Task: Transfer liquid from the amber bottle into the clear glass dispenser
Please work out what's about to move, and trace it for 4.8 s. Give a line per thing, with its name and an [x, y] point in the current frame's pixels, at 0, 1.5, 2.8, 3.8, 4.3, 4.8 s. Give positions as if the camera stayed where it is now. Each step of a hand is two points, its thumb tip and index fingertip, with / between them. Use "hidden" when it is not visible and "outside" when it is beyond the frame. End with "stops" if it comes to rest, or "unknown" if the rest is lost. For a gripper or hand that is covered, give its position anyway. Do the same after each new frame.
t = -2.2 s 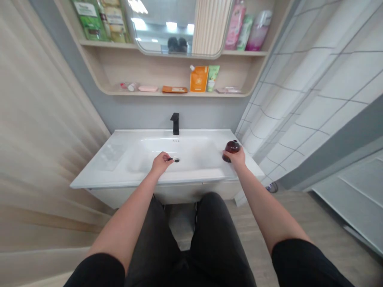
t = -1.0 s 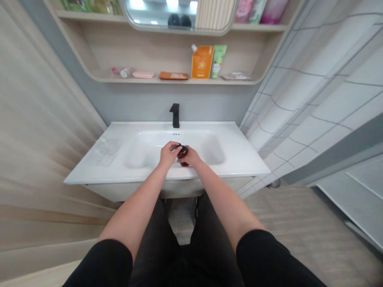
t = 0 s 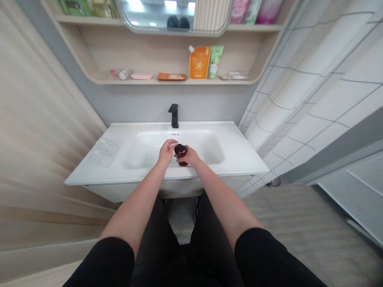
amber bottle: [181, 154] [157, 153] [81, 163] [84, 165] stops
black bottle cap: [180, 147] [148, 145] [68, 155] stops
clear glass dispenser: [104, 156] [104, 156] hidden [177, 154] stops
left hand: [177, 146]/[175, 142] [159, 149]/[148, 140] [101, 153]/[100, 154] [175, 152]/[173, 145] [176, 155]/[170, 144] [177, 156]/[169, 144]
right hand: [177, 161]/[181, 151] [173, 166]/[170, 150] [174, 160]/[172, 158] [176, 160]/[177, 148] [173, 162]/[177, 152] [173, 159]/[179, 151]

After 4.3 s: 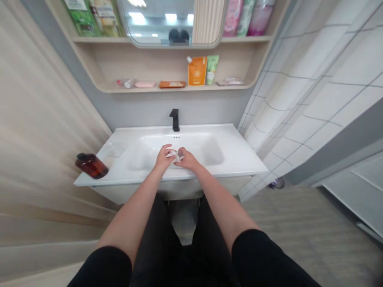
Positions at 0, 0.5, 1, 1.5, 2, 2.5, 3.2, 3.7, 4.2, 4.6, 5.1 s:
clear glass dispenser: [177, 156] [178, 155] [178, 155] [178, 155] [178, 155] [180, 156] [180, 156] [182, 156] [181, 154] [180, 154] [202, 146]
white pump head with tube: [172, 152] [174, 151] [174, 151] [173, 151] [173, 151] [170, 152] [167, 151] [151, 155] [112, 169] [114, 174] hidden
left hand: [177, 156]/[172, 146] [178, 158]/[171, 147] [179, 158]/[171, 144] [179, 158]/[171, 144] [178, 157]/[174, 147] [171, 151]/[169, 150] [169, 150]/[167, 148] [154, 155]/[149, 155] [113, 173]/[106, 175] [109, 174]/[102, 177] [104, 165]/[82, 164]
right hand: [175, 164]/[178, 154] [175, 161]/[180, 153] [175, 161]/[180, 153] [175, 161]/[180, 153] [175, 163]/[179, 154] [179, 162]/[180, 151] [178, 161]/[180, 150] [178, 161]/[182, 153] [177, 160]/[181, 150] [176, 160]/[181, 150] [197, 148]/[207, 144]

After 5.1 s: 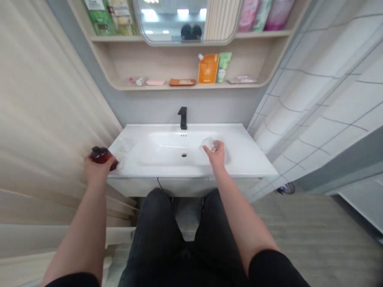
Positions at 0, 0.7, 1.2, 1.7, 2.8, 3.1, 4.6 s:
amber bottle: [104, 158] [129, 147] [185, 155] stops
black bottle cap: [95, 150] [120, 135] [185, 147] [187, 148] [185, 147] [185, 147] hidden
clear glass dispenser: [209, 145] [253, 155] stops
left hand: [115, 159]/[96, 156] [136, 150]/[123, 146] [190, 160]/[183, 153] [188, 146]/[191, 146] [192, 149]/[185, 145] [192, 148]/[187, 143] unknown
right hand: [204, 147]/[215, 143] [241, 146]/[253, 139] [181, 166]/[183, 148] [181, 168]/[182, 152] [182, 168]/[182, 150] [182, 168]/[182, 150] [182, 168]/[183, 153]

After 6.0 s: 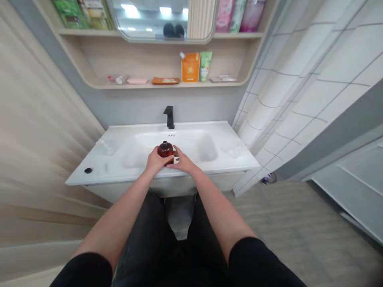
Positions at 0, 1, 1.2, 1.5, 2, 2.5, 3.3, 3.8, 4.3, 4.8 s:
amber bottle: [166, 152] [158, 151] [156, 151] [156, 151] [158, 151] [161, 152] stops
clear glass dispenser: [236, 150] [236, 150] [235, 150] [196, 145] [173, 154] stops
left hand: [173, 157]/[165, 150] [165, 154]/[156, 146] [164, 154]/[155, 146] [164, 154]/[155, 145] [164, 155]/[157, 145] [164, 158]/[162, 147] [161, 158]/[163, 148] stops
right hand: [167, 168]/[171, 145] [231, 149]/[245, 146] [230, 149]/[243, 145] [196, 150]/[202, 140] [174, 160]/[177, 149] stops

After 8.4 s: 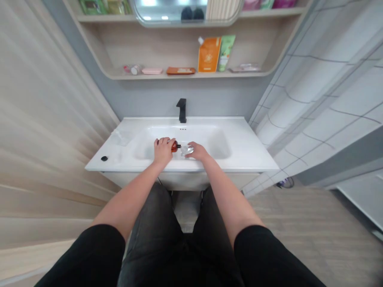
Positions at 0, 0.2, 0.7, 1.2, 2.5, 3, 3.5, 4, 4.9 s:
amber bottle: [172, 146] [172, 146] [173, 146] [173, 146] [173, 146] [173, 146] [173, 146] [173, 146] [137, 125]
left hand: [170, 149]/[176, 140] [170, 149]/[176, 140] [170, 148]/[176, 140] [170, 148]/[176, 140] [170, 148]/[176, 140] [170, 149]/[176, 140] [170, 148]/[176, 140] [171, 150]/[175, 140] [143, 126]/[129, 116]

